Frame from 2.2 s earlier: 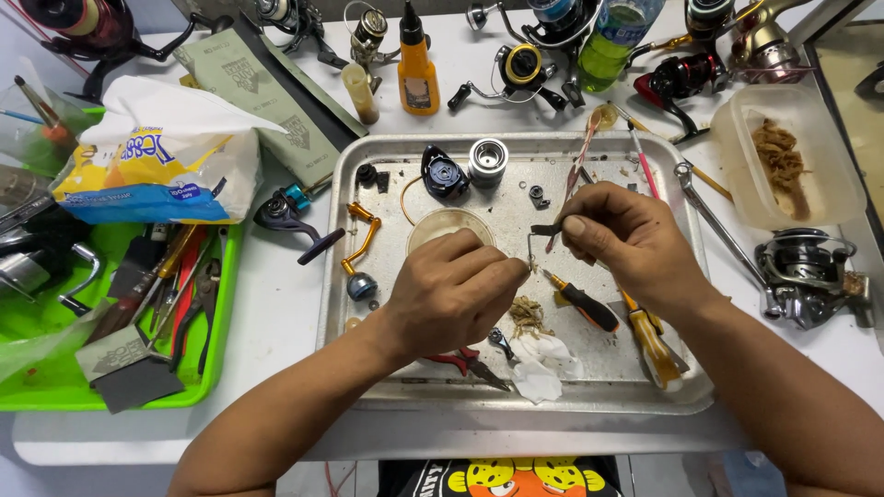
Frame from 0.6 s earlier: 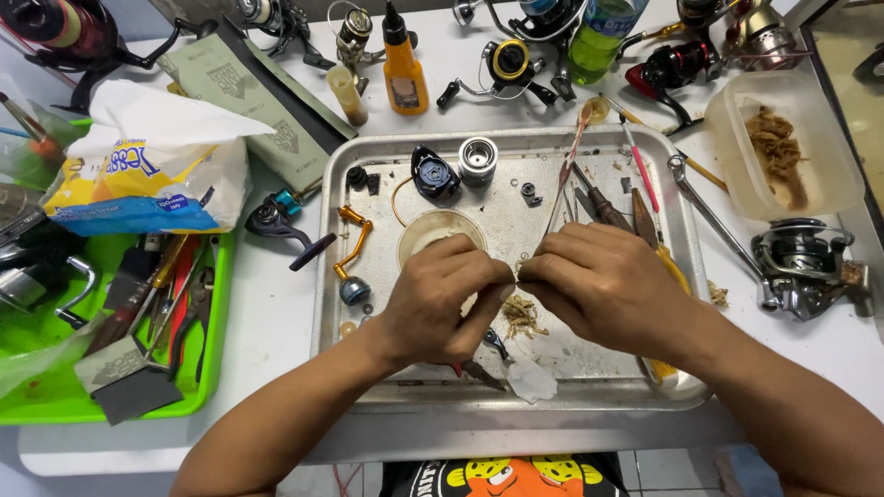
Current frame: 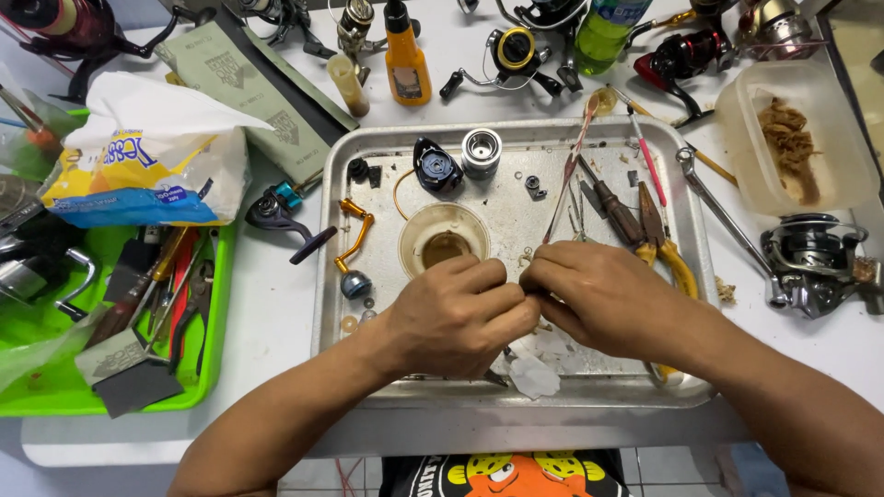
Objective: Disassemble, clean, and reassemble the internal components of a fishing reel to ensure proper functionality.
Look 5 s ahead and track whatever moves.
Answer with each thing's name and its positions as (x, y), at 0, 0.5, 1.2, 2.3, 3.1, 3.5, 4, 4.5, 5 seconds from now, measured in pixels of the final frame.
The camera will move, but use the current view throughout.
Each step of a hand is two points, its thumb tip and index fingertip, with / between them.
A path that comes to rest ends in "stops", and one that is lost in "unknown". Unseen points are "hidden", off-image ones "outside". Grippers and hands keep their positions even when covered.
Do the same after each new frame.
thin bent metal wire pin: (523, 270) (532, 272) (532, 279) (523, 285) (521, 286) (520, 286) (525, 287) (526, 294) (525, 297)
small dark folded sandpaper strip: (526, 265) (527, 260) (540, 272) (532, 279) hidden hidden (539, 289) (532, 296) (535, 296)
left hand: (526, 314)/(531, 310) (516, 284)/(530, 288) (510, 285)/(511, 293) (514, 287)/(500, 294) (507, 291)/(504, 293) (508, 287)/(505, 287) (515, 290)/(513, 287) (517, 289)/(517, 289) (517, 293)/(510, 295)
right hand: (530, 297)/(534, 290) (544, 260)/(534, 257) (548, 267)/(537, 265) (537, 267)/(520, 279) (527, 271)/(523, 291) (532, 278)/(520, 278) (544, 276)/(532, 278) (534, 288)/(526, 283) (541, 288)/(536, 288)

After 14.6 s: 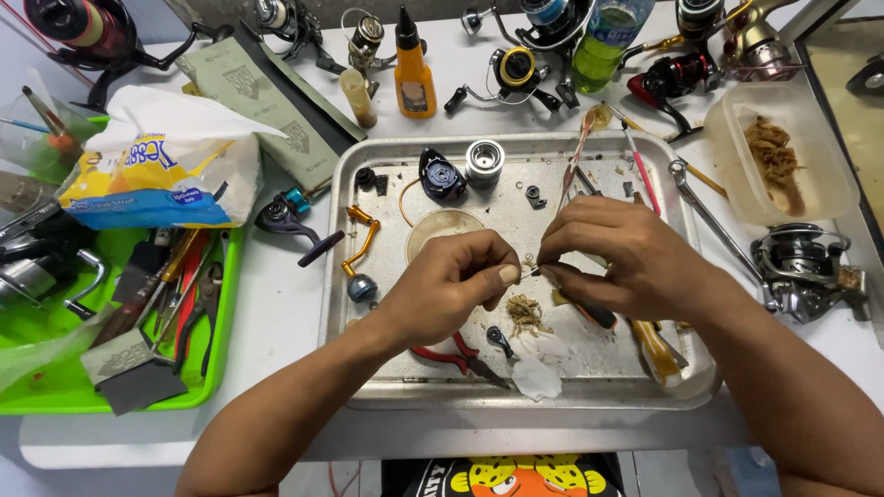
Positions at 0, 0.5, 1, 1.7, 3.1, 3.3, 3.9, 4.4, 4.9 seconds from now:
small dark folded sandpaper strip: (536, 272) (528, 287) (535, 276) (535, 278) (536, 271) (540, 260) (527, 263) (545, 268) (550, 259)
left hand: (512, 272)/(514, 286) (520, 280)/(516, 283) (503, 269)/(516, 270) (512, 273)/(512, 280) (506, 273)/(515, 275) (505, 266)/(515, 268) (521, 282)/(532, 283) (528, 298)/(526, 302) (517, 289)/(521, 291)
right hand: (542, 270)/(541, 266) (529, 284)/(521, 282) (545, 266)/(540, 267) (540, 276)/(536, 274) (543, 264)/(539, 267) (549, 251)/(544, 256) (530, 262)/(530, 266) (547, 260)/(546, 261) (553, 254)/(551, 254)

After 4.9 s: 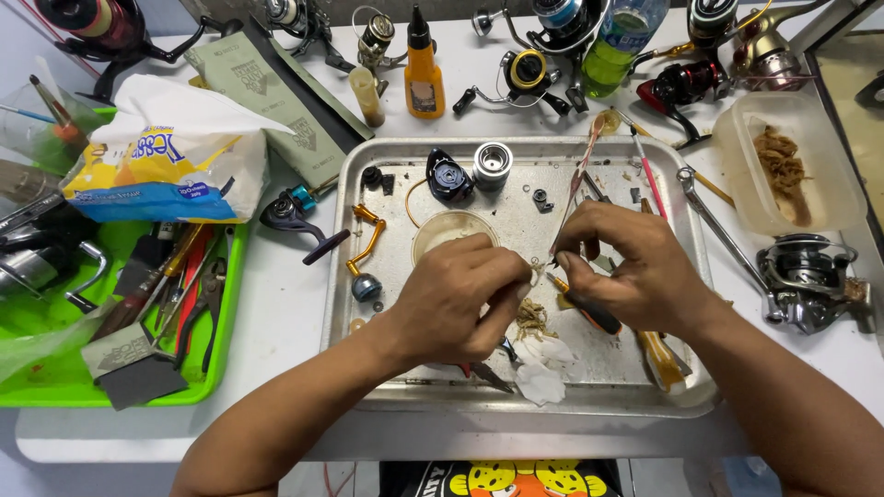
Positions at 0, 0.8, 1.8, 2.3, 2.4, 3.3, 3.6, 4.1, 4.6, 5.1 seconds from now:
thin bent metal wire pin: (543, 271) (528, 254) (532, 253) (530, 250) (530, 250) (527, 244) (551, 264) (546, 277) (546, 261) (552, 284)
small dark folded sandpaper strip: (555, 260) (578, 246) hidden hidden hidden hidden hidden hidden hidden hidden
crumpled white tissue: (543, 371) (543, 371) (548, 354) (540, 280) (544, 276) (528, 298) (555, 289) (504, 293) (524, 276) (519, 287)
left hand: (522, 289)/(527, 291) (511, 279)/(506, 285) (517, 274)/(510, 281) (519, 300)/(525, 298) (525, 301)/(523, 308) (512, 261)/(521, 260) (536, 284)/(539, 281) (532, 288)/(534, 291) (531, 285)/(522, 232) (527, 297)/(531, 253)
right hand: (559, 255)/(556, 255) (576, 266)/(575, 238) (564, 336)/(563, 335) (550, 294)/(538, 267) (555, 289)/(542, 264) (545, 293)/(539, 280) (544, 278)/(545, 258) (560, 263)/(550, 257) (561, 255)/(558, 254) (561, 288)/(563, 281)

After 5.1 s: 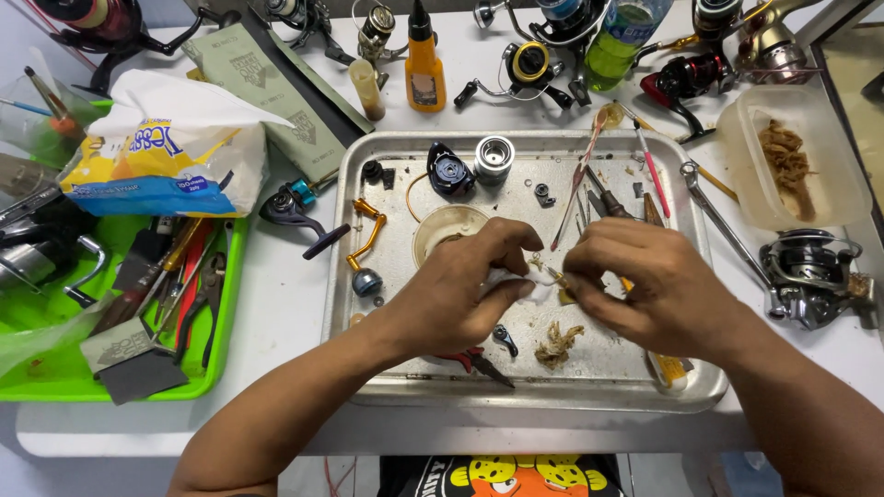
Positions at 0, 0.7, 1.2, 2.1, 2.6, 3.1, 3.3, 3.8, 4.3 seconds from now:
thin bent metal wire pin: (555, 280) (571, 279) (544, 271) (481, 198) (497, 214) (508, 226) (509, 229) (541, 279) (543, 276)
crumpled white tissue: (522, 283) (564, 303) (545, 274) (545, 274) (545, 274) (545, 274) (545, 274) hidden hidden
small grey-green sandpaper piece: (598, 254) (598, 254) (598, 254) (598, 254) (598, 254) (590, 258) (590, 257) (559, 290) (566, 279)
left hand: (530, 293)/(534, 249) (559, 329)/(558, 291) (534, 273)/(535, 257) (478, 209)/(479, 207) (494, 228)/(495, 225) (506, 238)/(510, 233) (506, 241)/(508, 240) (535, 285)/(537, 274) (536, 284)/(532, 274)
right hand: (565, 284)/(566, 277) (585, 270)/(582, 274) (553, 283)/(556, 285) (614, 255)/(614, 243) (607, 261)/(621, 255) (609, 267)/(603, 251) (601, 268)/(607, 256) (571, 293)/(583, 298) (574, 283)/(568, 263)

